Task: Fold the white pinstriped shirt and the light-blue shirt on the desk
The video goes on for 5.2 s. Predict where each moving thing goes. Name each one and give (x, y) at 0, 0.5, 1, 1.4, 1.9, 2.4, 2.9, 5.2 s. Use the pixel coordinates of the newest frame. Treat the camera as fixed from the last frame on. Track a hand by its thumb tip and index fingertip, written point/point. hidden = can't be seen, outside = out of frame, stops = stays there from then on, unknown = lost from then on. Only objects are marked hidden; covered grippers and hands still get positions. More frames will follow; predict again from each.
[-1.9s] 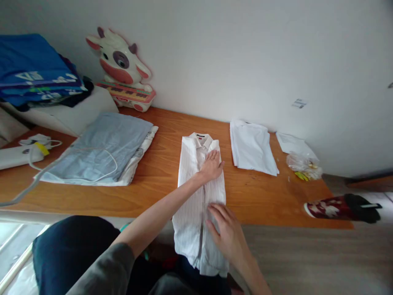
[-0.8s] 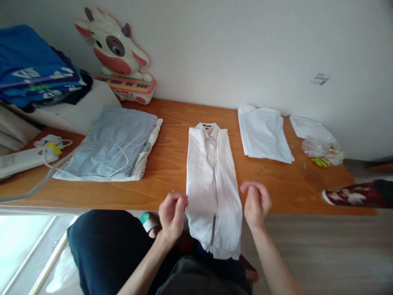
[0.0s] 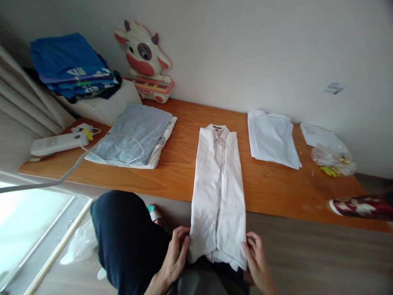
white pinstriped shirt: (219, 195) (218, 196) (221, 201) (220, 162) (220, 164) (220, 172) (218, 172) (271, 155)
left hand: (188, 238)/(189, 230) (187, 229)/(199, 226) unknown
right hand: (244, 244)/(247, 234) (245, 242)/(235, 234) (259, 222)/(252, 215) (233, 145)/(234, 138) (242, 165)/(250, 151) (239, 181)/(237, 164) (237, 166)/(238, 153) (318, 159)/(320, 130)

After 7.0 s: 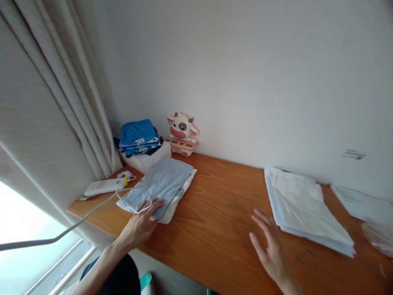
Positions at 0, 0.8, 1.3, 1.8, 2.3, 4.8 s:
light-blue shirt: (157, 186) (234, 277) (235, 259) (239, 223) (251, 190) (226, 286)
left hand: (160, 216)/(168, 203) outside (213, 242)/(214, 225) (214, 196)/(217, 189) (219, 176)/(215, 163) outside

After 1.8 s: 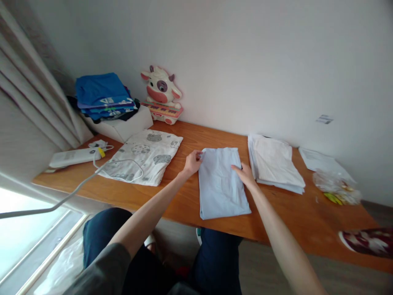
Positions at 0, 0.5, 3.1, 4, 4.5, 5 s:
light-blue shirt: (222, 182) (235, 148) (209, 224) (211, 220) (210, 218) (209, 217)
left hand: (200, 162)/(203, 155) (204, 136)/(200, 123) (174, 247)/(172, 240) unknown
right hand: (232, 169)/(232, 168) (270, 158)/(266, 147) (259, 266)/(263, 257) (313, 213)/(313, 207) unknown

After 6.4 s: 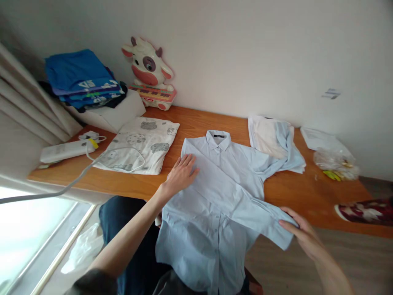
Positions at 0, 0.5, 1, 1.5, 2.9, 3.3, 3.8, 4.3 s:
light-blue shirt: (215, 206) (216, 205) (227, 205) (228, 206) (227, 208) (230, 207) (230, 207) (226, 209)
left hand: (197, 169)/(196, 158) (202, 168)/(198, 153) (211, 167)/(207, 152) (213, 166)/(208, 149) (189, 228)/(195, 230) (189, 227)/(192, 230) (191, 224)/(189, 229) (172, 224)/(172, 226)
right hand: (280, 221)/(276, 212) (231, 190)/(236, 175) (241, 188)/(246, 173) (242, 189)/(248, 174) unknown

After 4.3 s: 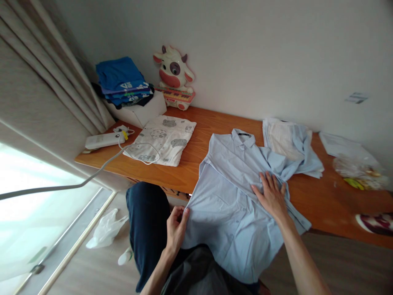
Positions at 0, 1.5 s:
light-blue shirt: (239, 203) (241, 178)
left hand: (189, 210)/(188, 213) (224, 181)/(226, 178)
right hand: (255, 186)/(261, 173) (265, 191)/(266, 183)

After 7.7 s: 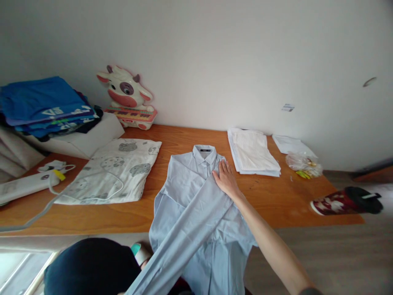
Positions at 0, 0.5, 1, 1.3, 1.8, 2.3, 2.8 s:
right hand: (213, 172)/(220, 162) (218, 169)/(225, 159) (216, 176)/(222, 163) (216, 174)/(223, 162) (269, 225)/(270, 219) (264, 250)/(262, 247) (254, 214)/(246, 211)

